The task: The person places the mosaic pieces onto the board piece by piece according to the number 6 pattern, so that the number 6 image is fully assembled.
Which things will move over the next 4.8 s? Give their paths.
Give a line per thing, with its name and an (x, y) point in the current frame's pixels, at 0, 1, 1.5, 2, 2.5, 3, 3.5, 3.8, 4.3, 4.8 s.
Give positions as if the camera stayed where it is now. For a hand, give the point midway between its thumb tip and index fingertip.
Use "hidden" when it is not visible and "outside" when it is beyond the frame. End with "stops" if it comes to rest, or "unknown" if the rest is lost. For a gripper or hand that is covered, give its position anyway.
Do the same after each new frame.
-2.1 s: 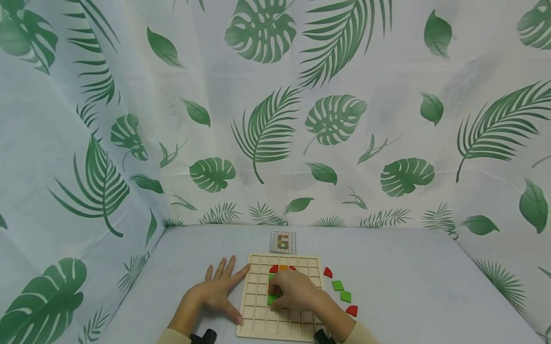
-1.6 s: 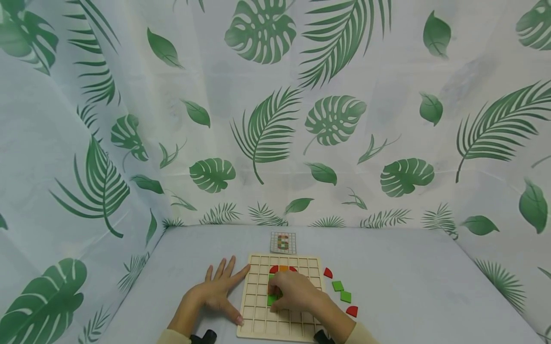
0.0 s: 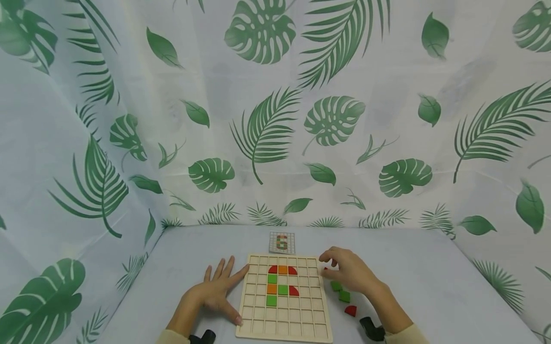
green square tile: (336, 286) (335, 286) (335, 283) (332, 281) (323, 277) (311, 279) (300, 288) (298, 291) (295, 300) (294, 302)
right hand: (330, 266) (342, 288) (340, 286) (337, 284) (329, 276) (317, 280) (306, 289) (303, 293) (300, 303) (300, 304)

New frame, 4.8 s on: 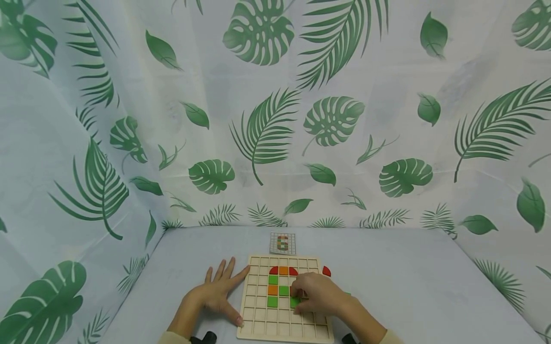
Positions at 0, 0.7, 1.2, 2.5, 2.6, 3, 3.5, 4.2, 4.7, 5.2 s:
red quarter-circle tile: (352, 312) (352, 312) (352, 312) (350, 307) (346, 299) (323, 279) (292, 284) (274, 297) (273, 309) (273, 313)
right hand: (301, 305) (323, 292) (351, 295) (357, 307) (354, 302) (328, 282) (298, 284) (280, 294) (277, 304) (277, 308)

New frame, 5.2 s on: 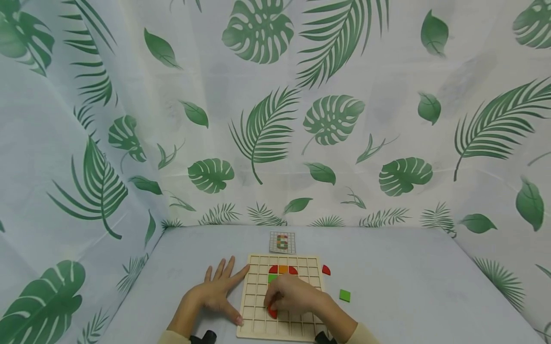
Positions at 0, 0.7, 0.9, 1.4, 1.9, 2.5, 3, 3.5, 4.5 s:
right hand: (277, 307) (278, 310) (280, 314) (283, 316) (285, 314) (313, 278) (339, 283) (351, 297) (346, 297)

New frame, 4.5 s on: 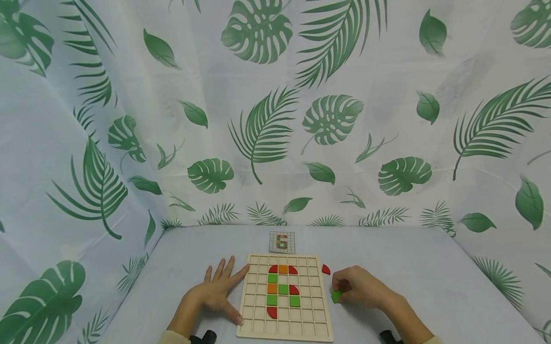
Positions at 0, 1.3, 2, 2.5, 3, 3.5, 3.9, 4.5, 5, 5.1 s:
green square tile: (337, 296) (294, 288) (284, 304) (283, 311) stops
right hand: (345, 297) (301, 286) (291, 301) (290, 307) (290, 312) (293, 289) (315, 265) (331, 267) (334, 270) (335, 271)

